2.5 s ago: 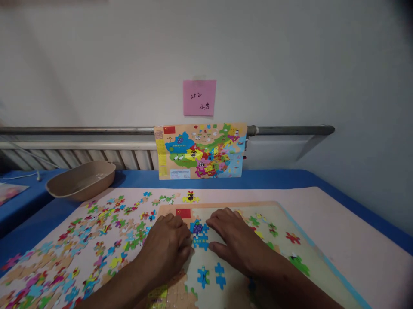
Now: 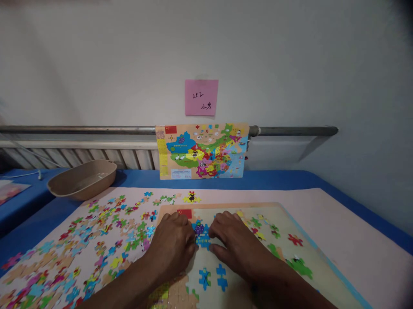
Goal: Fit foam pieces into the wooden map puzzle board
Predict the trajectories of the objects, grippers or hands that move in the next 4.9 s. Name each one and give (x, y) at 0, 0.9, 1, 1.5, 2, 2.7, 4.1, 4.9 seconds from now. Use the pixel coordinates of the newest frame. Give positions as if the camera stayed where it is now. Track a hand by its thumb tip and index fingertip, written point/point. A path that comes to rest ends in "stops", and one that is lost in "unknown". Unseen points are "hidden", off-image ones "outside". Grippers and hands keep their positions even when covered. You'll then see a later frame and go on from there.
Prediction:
right hand: (215, 248)/(213, 242) (217, 248)/(213, 241) (217, 247)/(213, 242) (216, 246)/(206, 235) (216, 244)/(207, 237) (216, 245)/(213, 240) stops

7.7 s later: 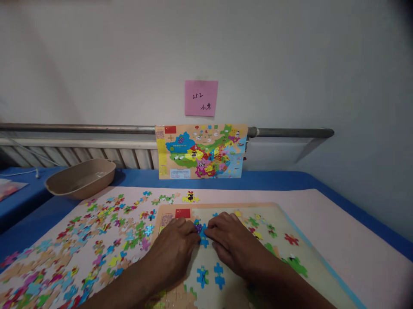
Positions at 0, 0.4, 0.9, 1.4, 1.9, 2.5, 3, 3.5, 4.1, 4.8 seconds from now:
left hand: (194, 242)/(197, 249) (192, 243)/(195, 249) (189, 246)/(196, 248) (188, 245)/(196, 248) (190, 245)/(196, 248) (185, 249)/(197, 248) (187, 251)/(196, 247) (183, 256)/(191, 250) (188, 256)/(191, 248) (190, 244)/(190, 247)

